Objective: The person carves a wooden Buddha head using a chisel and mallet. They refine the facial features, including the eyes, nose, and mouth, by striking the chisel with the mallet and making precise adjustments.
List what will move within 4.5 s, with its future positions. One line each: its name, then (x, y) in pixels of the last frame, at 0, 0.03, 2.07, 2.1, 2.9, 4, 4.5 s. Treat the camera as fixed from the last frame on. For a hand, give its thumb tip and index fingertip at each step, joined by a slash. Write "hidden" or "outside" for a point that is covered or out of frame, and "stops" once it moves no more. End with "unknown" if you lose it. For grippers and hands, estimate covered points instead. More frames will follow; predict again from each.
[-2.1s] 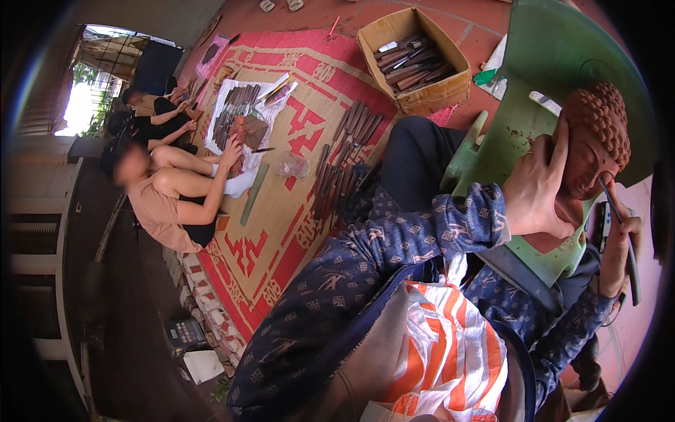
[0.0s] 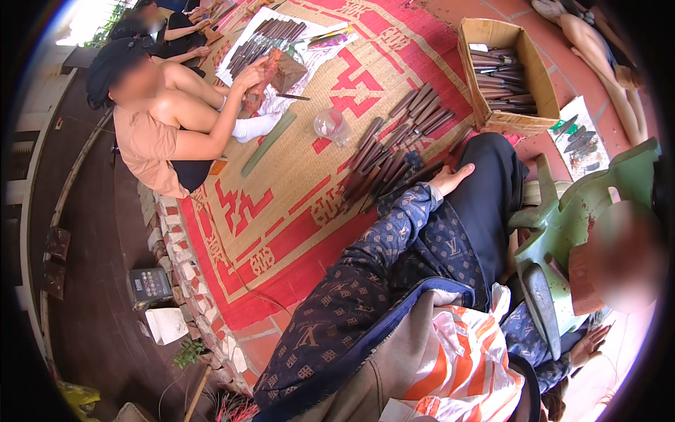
left hand: (474, 166)/(448, 170) (474, 166)/(450, 171) (464, 156)/(454, 162) (464, 156)/(454, 162) unknown
right hand: (603, 346)/(607, 333) (602, 347)/(607, 334) (592, 355)/(600, 337) (592, 354)/(600, 336) (594, 354)/(600, 337) (596, 350)/(601, 333) (592, 357)/(599, 341)

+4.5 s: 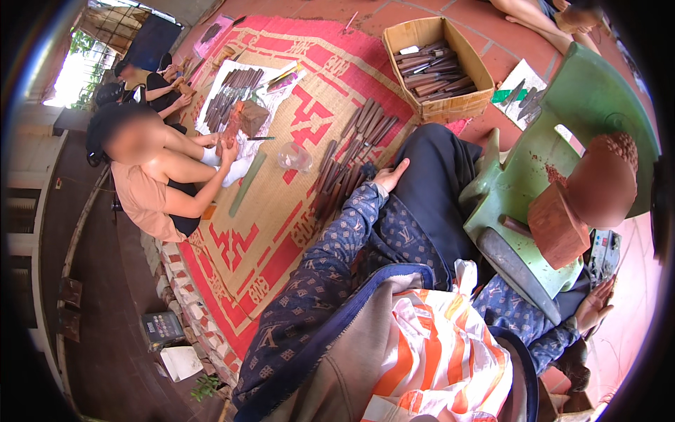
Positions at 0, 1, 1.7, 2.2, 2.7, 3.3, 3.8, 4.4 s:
wood-handled carving chisel: (610, 287) hidden hidden (609, 307) (548, 330) (530, 226) (523, 223) (556, 125)
left hand: (408, 160)/(399, 173) (255, 127)/(232, 124) (298, 90)/(290, 87) (557, 171)/(569, 136) (519, 308)/(532, 304) (520, 287)/(527, 269) (536, 256)/(535, 244) (556, 118)/(563, 125)
right hand: (611, 311)/(612, 292) (619, 301)/(620, 289) (617, 303)/(621, 288) (614, 316)/(619, 295) (531, 342)/(541, 326) (522, 303)/(525, 290) (536, 284)/(539, 282) (576, 222)/(631, 209)

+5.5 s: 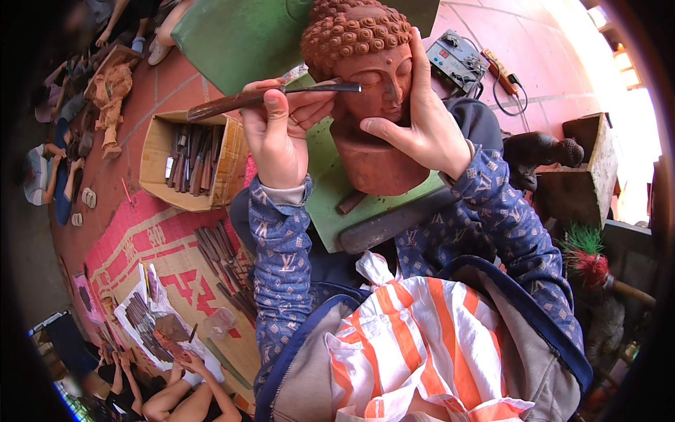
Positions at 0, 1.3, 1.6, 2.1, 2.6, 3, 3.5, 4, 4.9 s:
wood-handled carving chisel: (274, 95) (272, 93) (273, 92) (275, 93) (285, 78) (288, 75) (286, 68) (283, 72) (263, 93)
left hand: (264, 91)/(277, 80) (260, 94)/(278, 77) (261, 93)/(279, 77) (266, 91)/(285, 77) (305, 71)/(305, 71) (310, 67)/(308, 69) (310, 61)/(310, 62) (305, 64)/(308, 65) (276, 86)/(275, 84)
right hand: (369, 122)/(421, 30) (368, 121)/(419, 31) (367, 122)/(419, 32) (373, 117)/(420, 28) (386, 95)/(415, 30) (386, 91)/(415, 29) (387, 92)/(418, 30) (388, 91)/(418, 30) (383, 89)/(412, 26)

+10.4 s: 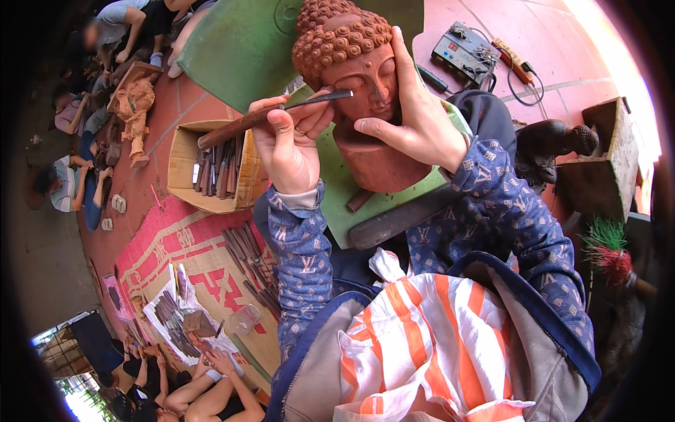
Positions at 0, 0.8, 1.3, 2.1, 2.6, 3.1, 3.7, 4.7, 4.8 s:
wood-handled carving chisel: (273, 113) (279, 123) (272, 119) (275, 118) (275, 120) (273, 121) (275, 130) (279, 125) (280, 125)
left hand: (267, 111)/(277, 98) (272, 123)/(282, 105) (266, 121)/(275, 100) (273, 118)/(280, 103) (268, 123)/(280, 103) (267, 123)/(276, 104) (264, 132)/(278, 111) (280, 124)/(280, 108) (275, 126)/(279, 110)

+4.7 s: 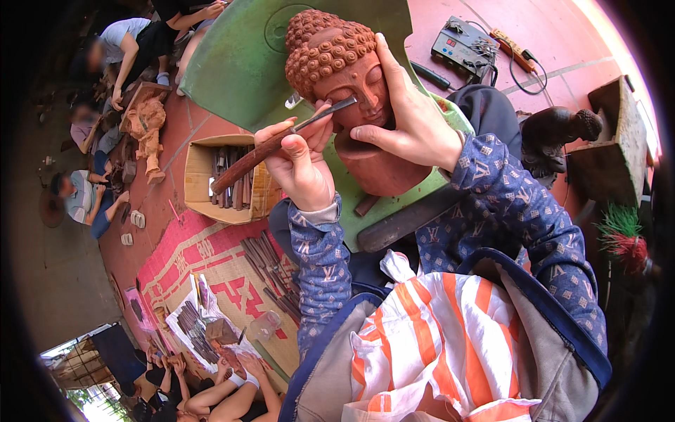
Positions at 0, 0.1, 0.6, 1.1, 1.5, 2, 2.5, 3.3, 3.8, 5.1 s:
wood-handled carving chisel: (283, 137) (284, 137) (278, 143) (282, 145) (276, 148) (284, 142) (279, 147) (281, 151) stops
left hand: (282, 137)/(283, 121) (278, 138)/(282, 122) (275, 142)/(278, 127) (273, 148)/(280, 127) (269, 150)/(277, 129) (279, 141)/(281, 128) (273, 151)/(280, 130) (281, 147)/(280, 135) (278, 153)/(277, 136) (285, 145)/(284, 132)

